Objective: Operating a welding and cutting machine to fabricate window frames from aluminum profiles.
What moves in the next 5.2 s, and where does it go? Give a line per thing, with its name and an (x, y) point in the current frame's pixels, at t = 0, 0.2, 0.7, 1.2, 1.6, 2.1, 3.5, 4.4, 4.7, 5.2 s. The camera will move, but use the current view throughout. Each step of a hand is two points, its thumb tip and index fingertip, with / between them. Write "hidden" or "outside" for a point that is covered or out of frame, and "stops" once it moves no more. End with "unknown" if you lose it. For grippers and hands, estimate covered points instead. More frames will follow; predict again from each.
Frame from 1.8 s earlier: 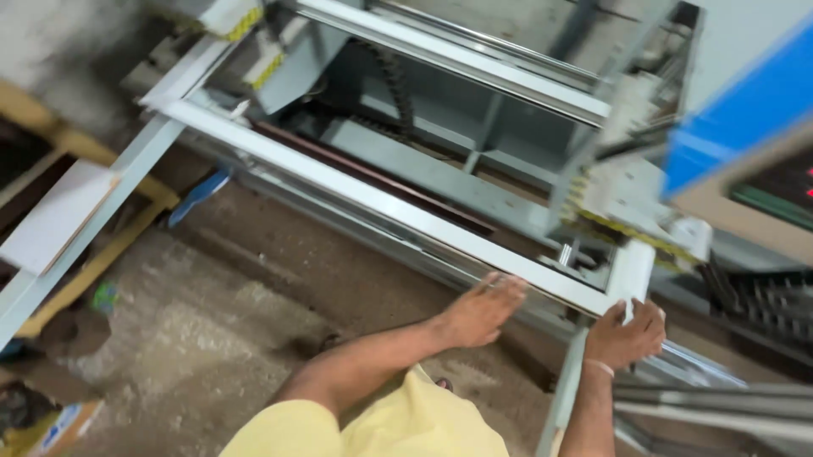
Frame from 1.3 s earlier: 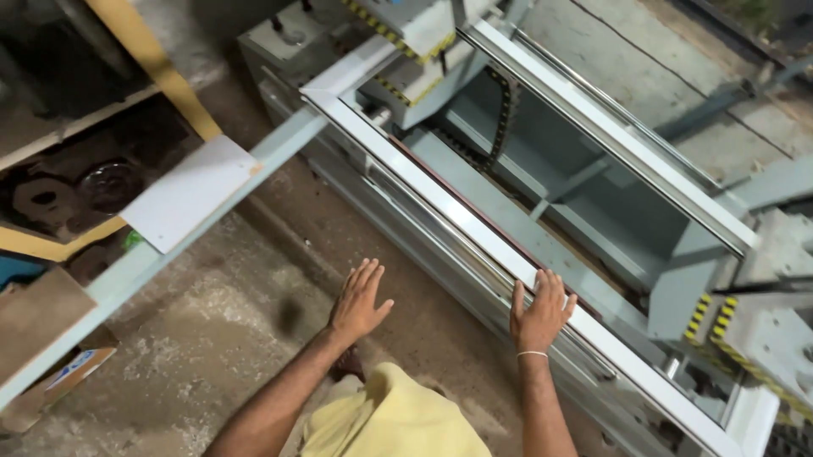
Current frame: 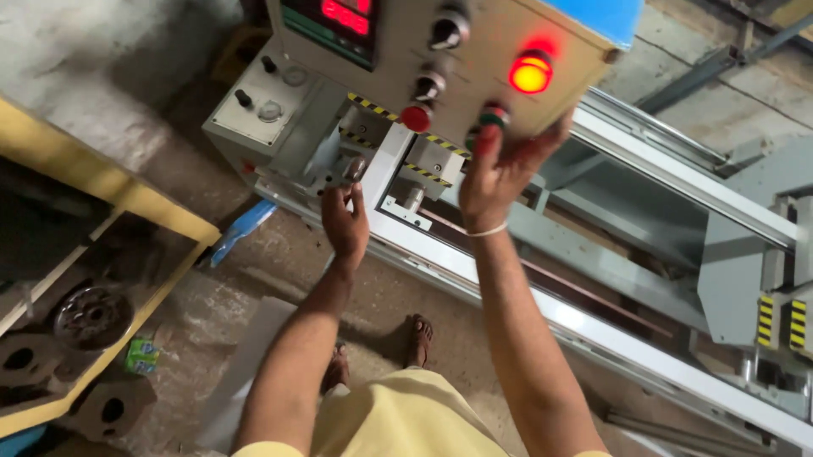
left hand: (361, 185)/(354, 189) (349, 182)/(353, 185) (345, 193)/(357, 193) (346, 191)/(357, 192) (357, 190)/(357, 194) (358, 190)/(357, 197) (371, 191)/(367, 193) (426, 200)/(394, 171) (492, 226)/(436, 176) (485, 210)/(446, 157)
right hand: (491, 127)/(569, 104) (512, 145)/(585, 133) (524, 160)/(597, 147) (523, 159)/(598, 146) (521, 163)/(599, 153) (517, 165)/(595, 153) (518, 159)/(606, 136) (447, 191)/(484, 135) (422, 198)/(470, 134) (426, 276)/(440, 234)

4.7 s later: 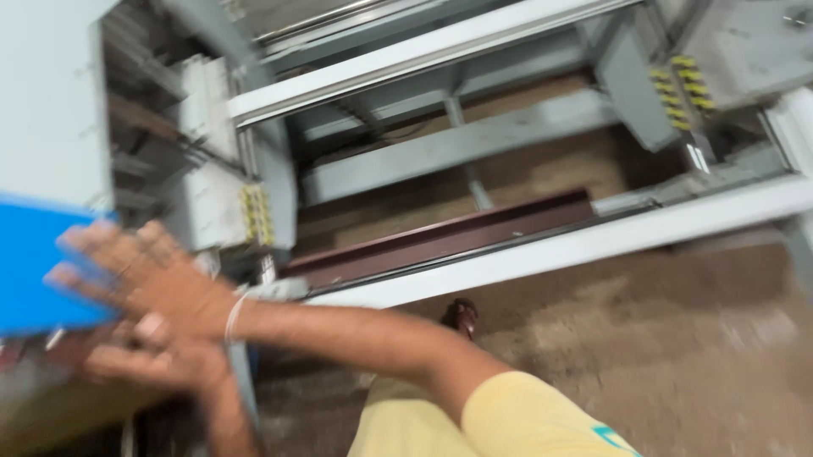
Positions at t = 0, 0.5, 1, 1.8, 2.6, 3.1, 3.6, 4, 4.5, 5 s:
left hand: (158, 323)/(65, 339) (158, 304)/(37, 329) (227, 302)/(167, 296) (383, 278)/(357, 284) (398, 270)/(372, 262) (393, 272)/(366, 266) (393, 280)/(366, 272) (394, 281)/(367, 271) (392, 234)/(373, 228) (553, 311)/(542, 289)
right hand: (107, 344)/(61, 271) (274, 324)/(251, 282) (298, 333)/(282, 294) (478, 244)/(491, 228) (513, 232)/(529, 237) (503, 238)/(526, 242) (497, 243)/(519, 242) (502, 241)/(522, 243) (527, 328)/(551, 298) outside

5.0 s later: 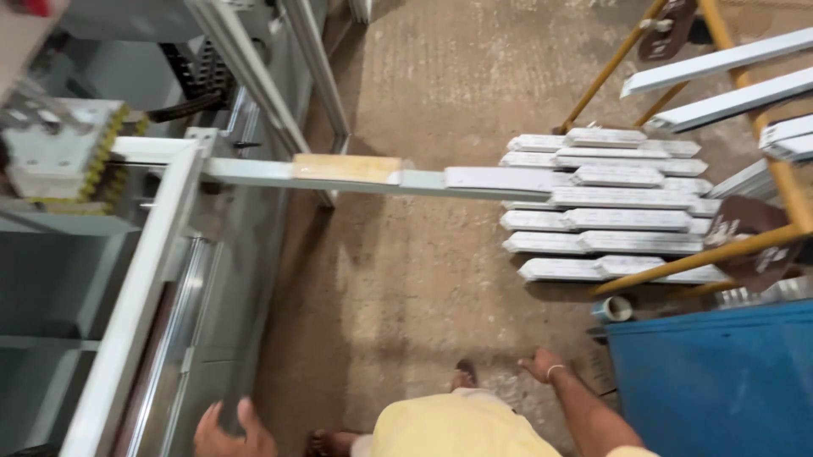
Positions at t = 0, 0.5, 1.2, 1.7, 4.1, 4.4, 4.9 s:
stack of white window frames: (280, 83) (280, 83) (280, 83) (280, 83) outside outside outside
left hand: (242, 400)/(216, 406) (356, 223)/(345, 231) (379, 192)/(347, 212) (402, 194)/(369, 212) outside outside outside
right hand: (520, 358)/(533, 352) (527, 276)/(531, 273) (481, 184)/(481, 182) (461, 200)/(451, 199) outside outside outside

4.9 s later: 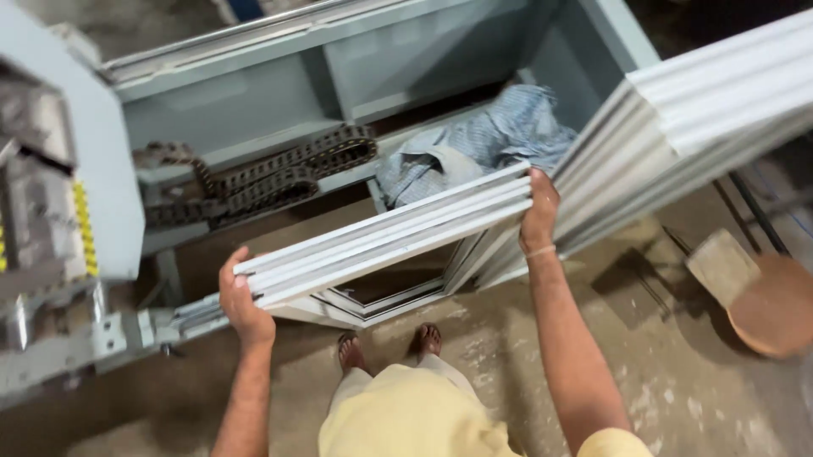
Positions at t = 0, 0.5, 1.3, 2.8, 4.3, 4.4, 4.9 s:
stack of white window frames: (387, 241) (364, 271) (364, 271) hidden hidden hidden hidden
left hand: (234, 282)/(242, 254) (247, 352)/(243, 343) unknown
right hand: (530, 176)/(518, 174) (496, 252)/(509, 239) (396, 337)/(402, 324) (122, 407)/(126, 402) outside outside outside

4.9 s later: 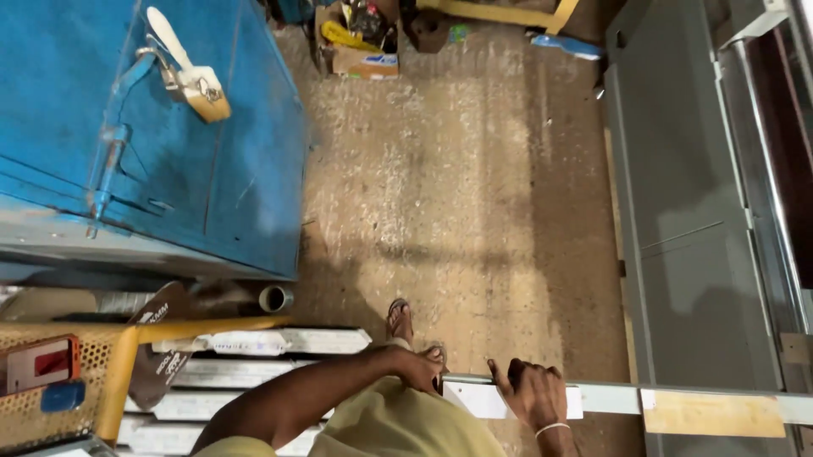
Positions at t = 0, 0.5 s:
left hand: (439, 402)/(440, 376) (419, 354)/(425, 357)
right hand: (493, 364)/(514, 385) (505, 340)/(525, 364)

